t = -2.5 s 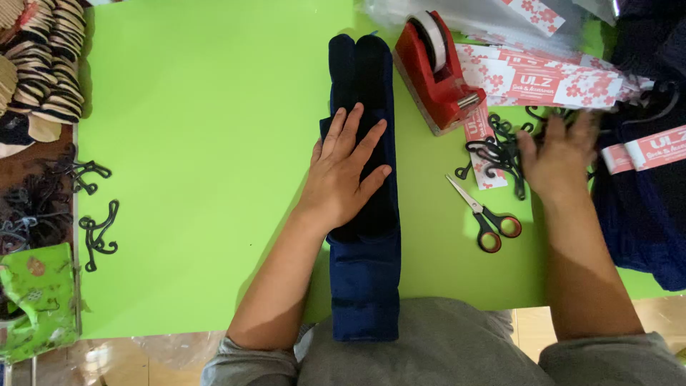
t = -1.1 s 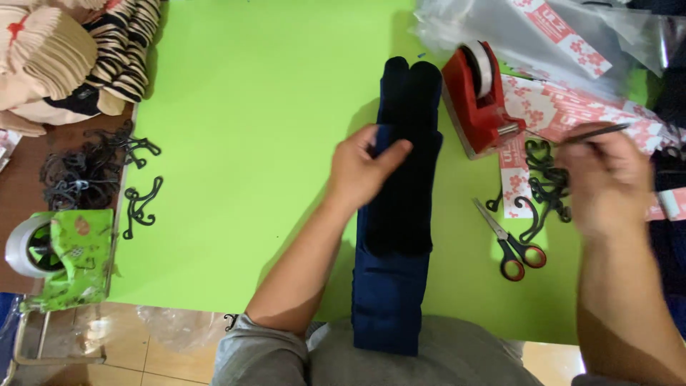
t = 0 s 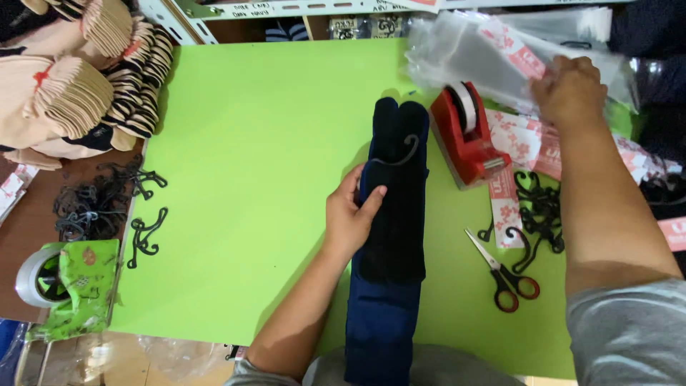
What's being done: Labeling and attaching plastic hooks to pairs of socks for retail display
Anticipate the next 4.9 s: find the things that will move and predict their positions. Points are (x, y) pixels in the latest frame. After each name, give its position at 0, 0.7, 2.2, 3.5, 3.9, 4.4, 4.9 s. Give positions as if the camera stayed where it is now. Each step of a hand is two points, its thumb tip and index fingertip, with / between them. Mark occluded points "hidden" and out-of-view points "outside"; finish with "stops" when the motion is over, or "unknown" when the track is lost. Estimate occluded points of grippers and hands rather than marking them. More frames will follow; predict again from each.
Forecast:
navy and black sock pair: (390, 222) (391, 226) (407, 201) (383, 200) (386, 195) (380, 196) (315, 181)
black plastic hook: (403, 157) (403, 157) (399, 162) (403, 270) (404, 267) (405, 265) (327, 73)
pink floral paper label: (514, 50) (517, 113) hidden (390, 236) (393, 232) (390, 232) (314, 155)
left hand: (383, 188)/(372, 163) (380, 232)/(373, 195) (362, 195)/(367, 171) (388, 246)/(395, 226) (387, 243)/(397, 221) (387, 243)/(396, 216) (297, 182)/(297, 160)
right hand: (535, 79)/(556, 60) (542, 118)/(521, 139) (450, 201)/(460, 183) (489, 156)/(489, 152) (508, 185)/(498, 176) (439, 214)/(434, 167) (408, 104)/(403, 89)

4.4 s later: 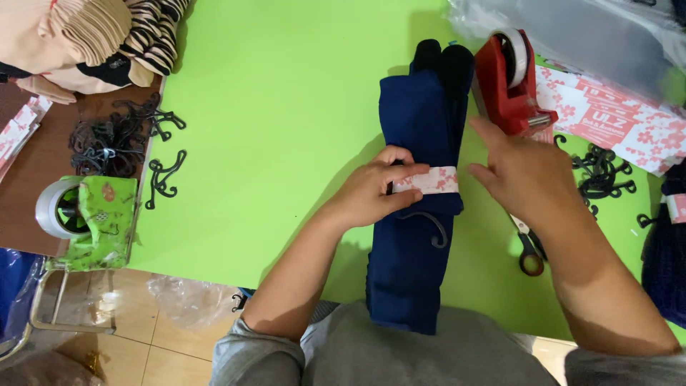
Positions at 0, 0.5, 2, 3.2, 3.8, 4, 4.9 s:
navy and black sock pair: (419, 144) (354, 122) (321, 148) stops
black plastic hook: (433, 221) (373, 3) (332, 83) stops
black plastic hook: hidden hidden (546, 209) (430, 133) (440, 114) stops
pink floral paper label: (427, 181) (356, 92) (323, 118) stops
pink floral paper label: (543, 176) (543, 176) (543, 176) (543, 176) (543, 168) (578, 165) (512, 190)
left hand: (419, 195)/(430, 170) (332, 122)/(331, 101) (396, 157)/(394, 129) (434, 156)/(428, 139) (399, 157)/(392, 130) (378, 148)/(374, 125) (462, 209)/(466, 195)
right hand: (474, 171)/(474, 120) (458, 45)/(454, 28) (555, 225)/(561, 220) (453, 130)/(436, 131) (528, 161)/(557, 165) (588, 155)/(590, 150) (562, 177)/(568, 144)

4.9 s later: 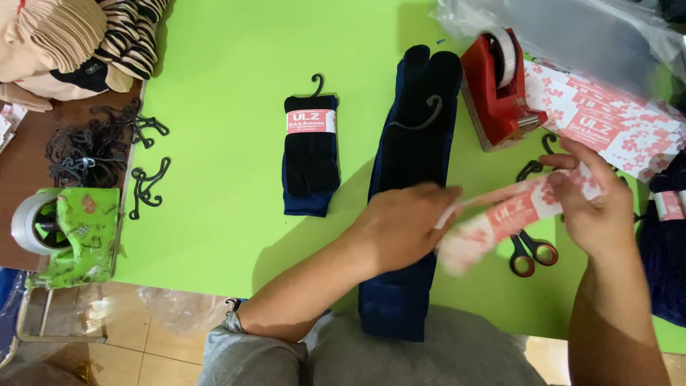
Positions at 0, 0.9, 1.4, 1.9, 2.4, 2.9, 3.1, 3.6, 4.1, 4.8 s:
navy and black sock pair: (413, 175) (414, 192) (423, 191) (411, 157) (409, 150) (412, 151) (411, 149) (414, 147) (409, 156) (292, 143)
black plastic hook: (427, 120) (427, 120) (452, 115) (413, 239) (416, 235) (417, 236) (416, 237) (417, 236) (415, 228) (303, 66)
pink floral paper label: (504, 193) (417, 154) (427, 159) (403, 199) (404, 184) (418, 195) (418, 196) (414, 196) (406, 184) (294, 104)
pink floral paper label: (504, 220) (494, 203) stops
left hand: (454, 215)/(458, 199) (386, 159)/(390, 152) (401, 160)/(396, 132) (381, 202)/(391, 203) (394, 201)/(397, 172) (408, 206)/(418, 184) (405, 206)/(420, 184) (405, 210)/(420, 185) (354, 161)/(396, 164) (410, 210)/(413, 173)
right hand: (553, 177)/(558, 144) (444, 161)/(451, 154) (461, 159)/(464, 132) (480, 205)/(473, 194) (424, 197)/(419, 183) (526, 110)/(524, 112) (542, 123)/(543, 125) (431, 190)/(444, 200) (449, 189)/(434, 186) (453, 63)/(453, 59)

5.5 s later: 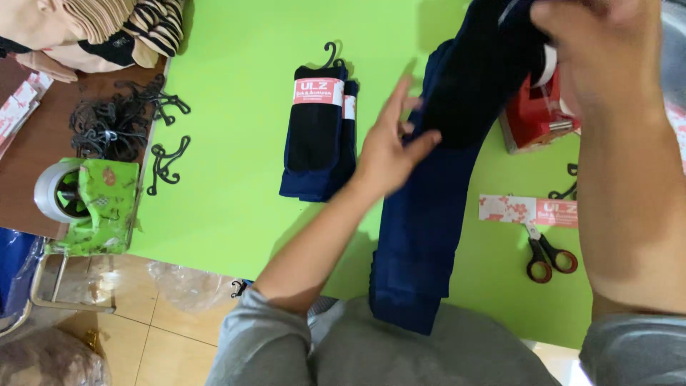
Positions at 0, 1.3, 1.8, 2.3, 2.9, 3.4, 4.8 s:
navy and black sock pair: (450, 145) (429, 215) (426, 206) (428, 206) (435, 176) (427, 202) (443, 146)
black plastic hook: hidden (497, 184) (470, 116) (452, 119) (452, 119) (452, 119) (434, 233)
pink floral paper label: (552, 212) (552, 212) (552, 212) (552, 212) (499, 211) (434, 157) (437, 191)
left hand: (437, 136)/(409, 91) (492, 200)/(481, 159) (444, 154)/(426, 134) (433, 151)/(428, 136) (453, 222)/(446, 182) (394, 165)/(402, 158) (431, 203)/(438, 180)

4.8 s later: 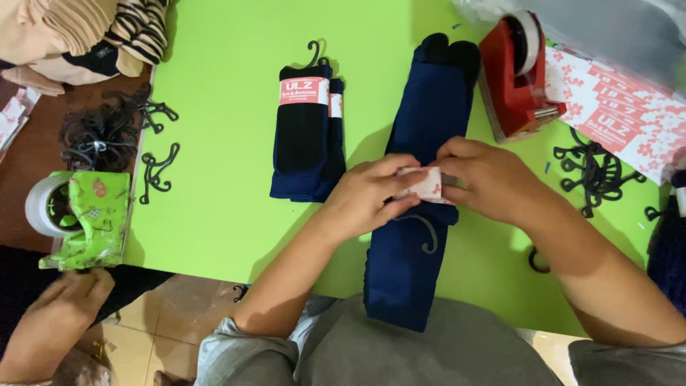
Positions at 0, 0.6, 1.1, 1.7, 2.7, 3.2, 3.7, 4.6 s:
navy and black sock pair: (431, 139) (431, 143) (431, 142) (448, 143) (283, 120) stops
navy and black sock pair: hidden hidden hidden (411, 218) (444, 126) (417, 188) (418, 192) (413, 192)
black plastic hook: (426, 227) (426, 227) (428, 227) (467, 216) (269, 49) stops
black plastic hook: hidden hidden hidden hidden hidden hidden (557, 153) (431, 106)
pink floral paper label: (422, 184) (432, 189) (432, 188) (437, 161) (273, 80) stops
left hand: (420, 197)/(426, 174) (416, 201)/(431, 186) (415, 202)/(431, 181) (396, 175)/(413, 140) (426, 123)/(425, 115) (443, 179)/(454, 136) (439, 180)/(445, 149) (448, 145)/(433, 126)
right hand: (440, 191)/(437, 175) (554, 117)/(554, 114) (479, 178)/(471, 153) (489, 172)/(471, 156) unknown

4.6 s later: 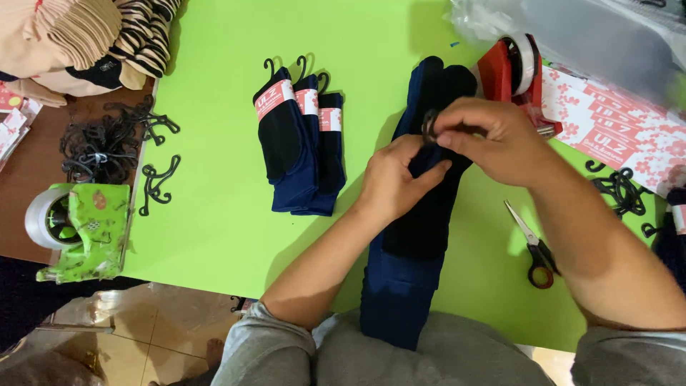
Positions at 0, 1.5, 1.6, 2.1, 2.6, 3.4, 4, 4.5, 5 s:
navy and black sock pair: (413, 209) (416, 203) (416, 203) (428, 191) (430, 161) (429, 159) (429, 158) (429, 153) (451, 148)
black plastic hook: (431, 127) (439, 120) (439, 120) (458, 117) (414, 239) (416, 241) (416, 240) (418, 242) (360, 144)
pink floral paper label: hidden (429, 163) (424, 163) (434, 152) (413, 196) (427, 204) (425, 202) (423, 202) (420, 166)
left hand: (448, 165)/(433, 145) (376, 153)/(380, 140) (385, 160)/(394, 153) (417, 156)/(414, 139) (389, 201)/(406, 197) (414, 217)/(425, 196) (413, 213)/(424, 191) (416, 216)/(422, 196) (389, 183)/(394, 129)
right hand: (441, 137)/(434, 129) (469, 164)/(469, 150) (459, 167)/(457, 156) (458, 160)/(473, 133) (482, 214)/(468, 202) (529, 129)/(535, 115) (542, 149)/(539, 147) (435, 203)/(433, 155) (481, 159)/(468, 142)

